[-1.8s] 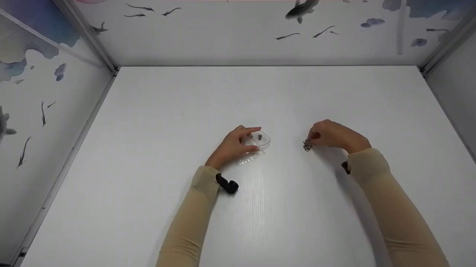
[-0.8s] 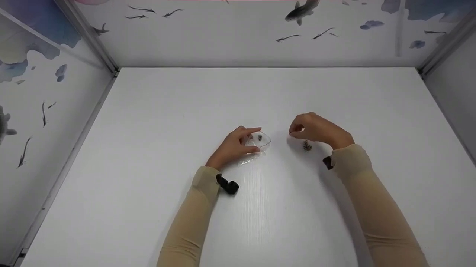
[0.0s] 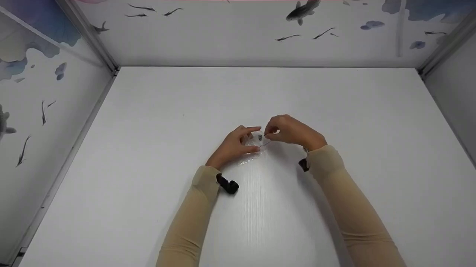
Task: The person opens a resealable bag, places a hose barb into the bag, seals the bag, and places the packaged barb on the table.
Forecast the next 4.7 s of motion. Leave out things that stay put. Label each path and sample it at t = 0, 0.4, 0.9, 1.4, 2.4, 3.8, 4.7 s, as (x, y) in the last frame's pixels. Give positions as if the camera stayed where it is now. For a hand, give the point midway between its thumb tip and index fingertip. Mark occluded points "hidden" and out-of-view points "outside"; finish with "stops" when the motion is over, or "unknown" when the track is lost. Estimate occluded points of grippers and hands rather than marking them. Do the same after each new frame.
small metal hose barb: hidden hidden hidden hidden (304, 143) (290, 134) (265, 137)
right hand: (270, 138) (270, 139) (284, 139) (302, 140) (310, 145) (294, 135) (269, 139)

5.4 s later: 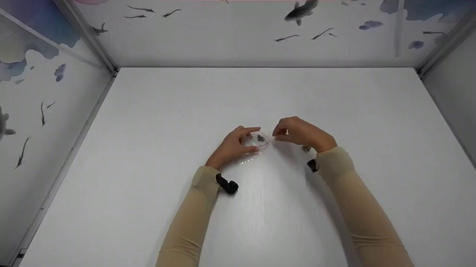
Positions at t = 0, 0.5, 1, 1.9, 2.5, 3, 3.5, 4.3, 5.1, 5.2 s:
small metal hose barb: hidden (303, 145) (303, 145) (302, 144) (297, 143) (286, 138) (272, 136) (263, 138) (262, 140) hidden
right hand: (278, 140) (294, 141) (304, 144) (305, 145) (301, 144) (290, 140) (276, 139) (268, 142) (287, 141) (291, 142)

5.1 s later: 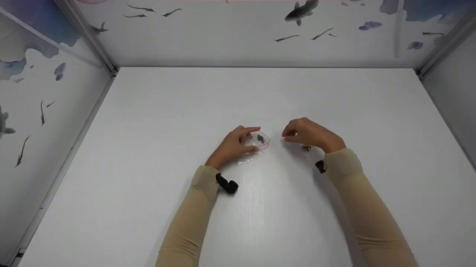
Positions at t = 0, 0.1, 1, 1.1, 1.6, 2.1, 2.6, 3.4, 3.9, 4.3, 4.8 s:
small metal hose barb: hidden (304, 148) (303, 147) (302, 147) (301, 146) (299, 145) (288, 139) (267, 137) (262, 139) stops
right hand: (287, 141) (291, 142) (305, 148) (305, 148) (303, 147) (302, 146) (292, 142) (271, 139) (266, 141) (272, 139) (295, 141)

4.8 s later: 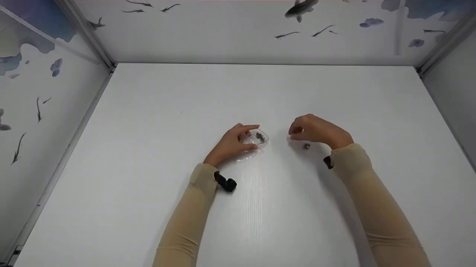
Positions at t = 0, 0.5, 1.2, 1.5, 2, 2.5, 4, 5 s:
small metal hose barb: (305, 147) (305, 147) (303, 148) (301, 147) (293, 139) (278, 134) (261, 137) hidden
right hand: (294, 140) (305, 147) (306, 150) (304, 149) (296, 143) (281, 136) (272, 138) (306, 144)

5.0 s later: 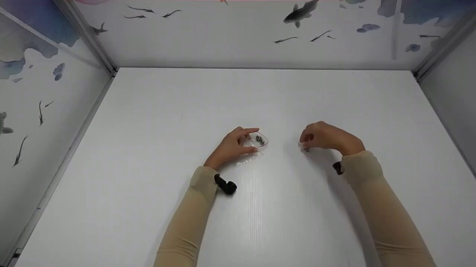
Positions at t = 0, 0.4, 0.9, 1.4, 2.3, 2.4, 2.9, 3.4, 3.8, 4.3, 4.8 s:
small metal hose barb: (304, 149) (304, 150) (303, 149) (303, 149) (287, 140) (284, 138) (268, 137) (260, 138) (260, 139) (259, 138) hidden
right hand: (306, 147) (306, 150) (305, 149) (305, 149) (292, 143) (289, 141) (273, 139) (266, 140) (265, 141) (269, 139) (287, 141)

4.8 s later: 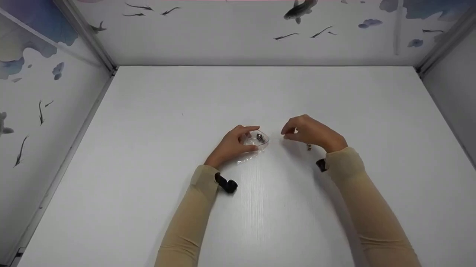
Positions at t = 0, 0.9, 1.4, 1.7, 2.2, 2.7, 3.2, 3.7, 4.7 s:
small metal hose barb: (309, 146) (308, 145) (307, 144) (307, 145) (304, 143) (291, 137) (273, 135) (261, 137) (261, 138)
right hand: (287, 139) (311, 146) (310, 145) (310, 146) (308, 145) (296, 140) (278, 137) (266, 139) (296, 143)

